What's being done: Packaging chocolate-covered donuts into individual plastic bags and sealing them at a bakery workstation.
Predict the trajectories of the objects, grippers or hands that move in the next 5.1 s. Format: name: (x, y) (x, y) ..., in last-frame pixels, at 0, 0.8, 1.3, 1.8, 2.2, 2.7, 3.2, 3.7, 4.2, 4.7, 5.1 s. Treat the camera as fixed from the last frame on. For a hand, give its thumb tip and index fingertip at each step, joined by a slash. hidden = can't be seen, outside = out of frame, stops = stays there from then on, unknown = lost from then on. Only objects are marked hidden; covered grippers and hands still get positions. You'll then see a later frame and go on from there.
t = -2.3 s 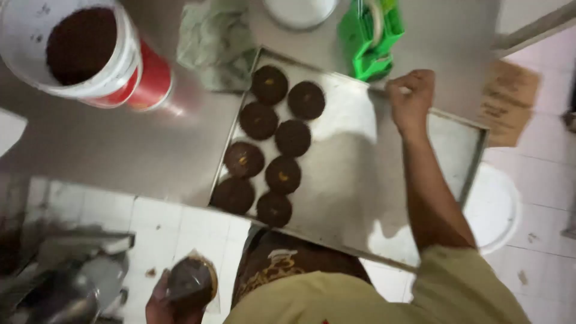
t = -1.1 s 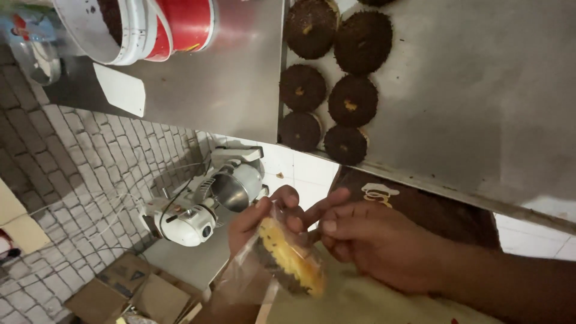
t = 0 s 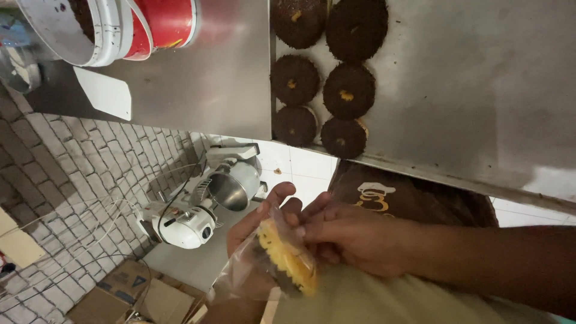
bagged chocolate donut: (284, 258) (267, 214) (360, 158) outside outside outside stops
green cleaning cloth: outside outside outside outside outside outside outside outside (196, 42) (176, 99) (64, 79)
left hand: (268, 206)/(293, 190) (245, 183)/(261, 176) (284, 159)/(312, 145) (272, 161)/(293, 157) (275, 159)/(294, 154) (276, 158)/(296, 152) (249, 144)/(262, 138) (165, 128)/(166, 124) (162, 148)/(167, 144) (169, 145)/(174, 140) (147, 145)/(148, 138)
right hand: (297, 238)/(321, 246) (317, 197)/(292, 205) (400, 114)/(362, 123) outside outside outside (393, 158)/(387, 146) (214, 94)/(213, 87) outside (182, 110)/(187, 87) (94, 93)/(65, 65)

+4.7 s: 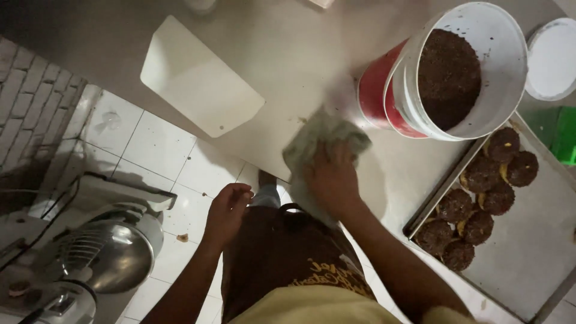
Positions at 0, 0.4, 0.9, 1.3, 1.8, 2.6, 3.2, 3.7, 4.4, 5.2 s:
green cleaning cloth: (322, 157) (289, 74) (281, 103) stops
pale pink plastic drawer: hidden outside outside outside outside outside outside outside (253, 8) (253, 8)
bunch of clear plastic bags: hidden hidden hidden hidden hidden hidden hidden outside outside (275, 2)
left hand: (247, 195)/(249, 189) (239, 188)/(244, 179) (200, 211)/(267, 139) (227, 105)/(182, 61) (214, 5)/outside (146, 22)/(90, 14) outside outside/(222, 7) (253, 19)/outside outside
right hand: (309, 168)/(325, 149) (270, 102)/(286, 57) (281, 82)/(282, 24) (310, 158)/(239, 151) (403, 219)/(377, 199) (421, 184)/(394, 173) (431, 192)/(412, 177) (445, 189)/(424, 174) (437, 199)/(418, 184) (446, 212)/(426, 195)

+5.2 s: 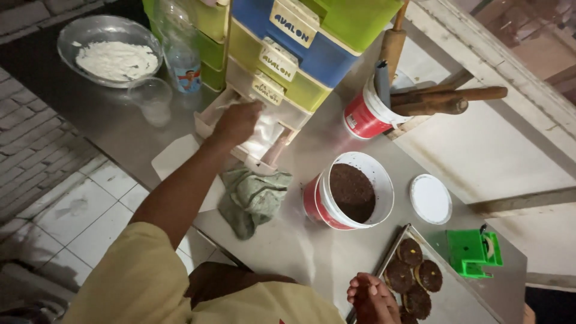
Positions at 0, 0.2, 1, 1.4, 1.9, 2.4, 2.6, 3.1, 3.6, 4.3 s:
bunch of clear plastic bags: (263, 133) (254, 119) (361, 241) outside outside (430, 308) (345, 276) (330, 268) stops
left hand: (252, 116)/(260, 115) (233, 94)/(236, 92) (348, 204)/(347, 204) (378, 181)/(374, 175) (364, 299)/(382, 291) (328, 272)/(336, 262) (302, 270)/(299, 256) (299, 285)/(298, 274) (318, 286)/(315, 280) outside/(357, 322)
right hand: (372, 287)/(359, 276) (365, 280)/(352, 270) (379, 283)/(408, 255) outside outside outside (346, 312)/(349, 301) (327, 280)/(338, 273) (333, 271)/(337, 272) outside

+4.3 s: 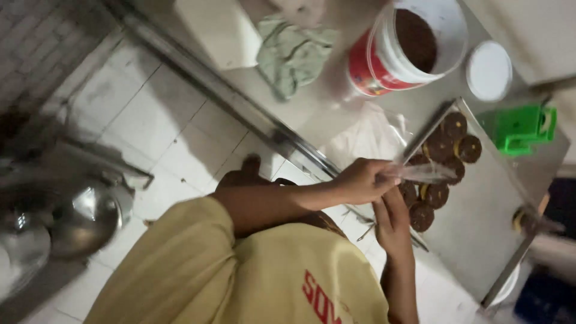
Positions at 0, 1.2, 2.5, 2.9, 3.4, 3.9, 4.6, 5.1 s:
single clear plastic bag: (419, 173) (382, 323) (439, 307) (426, 318) (343, 201) (277, 212) (302, 183) (362, 229)
chocolate-covered donut: (420, 216) (420, 216) (420, 216) (420, 216) (420, 216) (420, 215) (448, 244) (386, 280)
left hand: (397, 183)/(404, 172) outside/(371, 315) (413, 241)/(426, 255) (408, 245)/(423, 261) (323, 163)/(341, 169) (249, 178)/(262, 180) (284, 156)/(300, 152) (353, 193)/(356, 194)
right hand: (376, 197)/(374, 185) outside outside outside (446, 267)/(449, 261) (425, 219)/(421, 219) (446, 244)/(452, 240) (391, 290)/(391, 271)

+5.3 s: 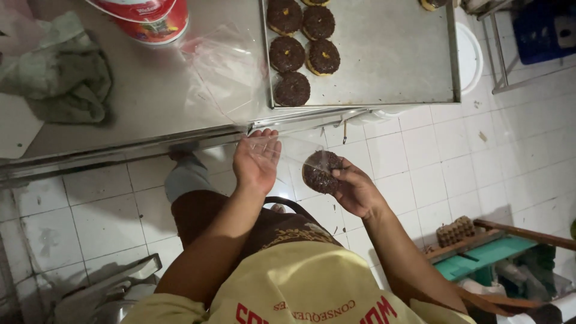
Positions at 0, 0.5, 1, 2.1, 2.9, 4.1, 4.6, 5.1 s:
single clear plastic bag: (290, 153) (289, 163) (273, 163) (299, 167) (303, 187) (317, 190) (320, 185) (317, 198)
chocolate-covered donut: (322, 171) (293, 171) (267, 170) (302, 186) (311, 209) (331, 200) (332, 195) (327, 212)
left hand: (253, 137)/(258, 134) (242, 143)/(267, 138) (227, 155)/(258, 140) (225, 146)/(285, 154) (276, 171)/(304, 162) (298, 169)/(307, 163) (294, 172)/(281, 161) (309, 171)/(309, 160)
right hand: (332, 174)/(326, 160) (317, 168)/(308, 160) (308, 175)/(298, 167) (360, 146)/(355, 157) (345, 174)/(327, 172) (357, 183)/(323, 172) (350, 172)/(329, 172) (344, 181)/(321, 186)

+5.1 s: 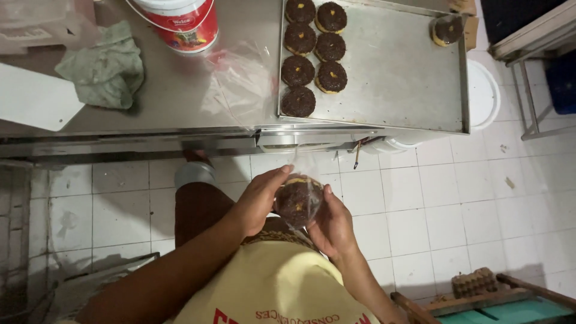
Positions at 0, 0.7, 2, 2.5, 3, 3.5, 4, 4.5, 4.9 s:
single clear plastic bag: (299, 195) (290, 195) (288, 199) (283, 225) (284, 218) (281, 206) (288, 214) (286, 194) (271, 171)
chocolate-covered donut: (298, 201) (291, 199) (287, 206) (283, 225) (284, 219) (281, 207) (288, 215) (286, 195) (271, 172)
left hand: (292, 166)/(298, 161) (271, 159)/(295, 167) (287, 185)/(293, 185) (289, 193)/(295, 200) (284, 188)/(284, 190) (270, 178)/(278, 188) (276, 194)/(287, 198) (261, 180)/(272, 189) (247, 163)/(256, 169)
right hand: (327, 183)/(304, 185) (313, 180)/(293, 184) (316, 184)/(317, 171) (302, 199)/(294, 195) (306, 202)/(297, 196) (306, 186)/(302, 204) (344, 195)/(330, 201) (367, 207)/(357, 206) (390, 159)/(380, 157)

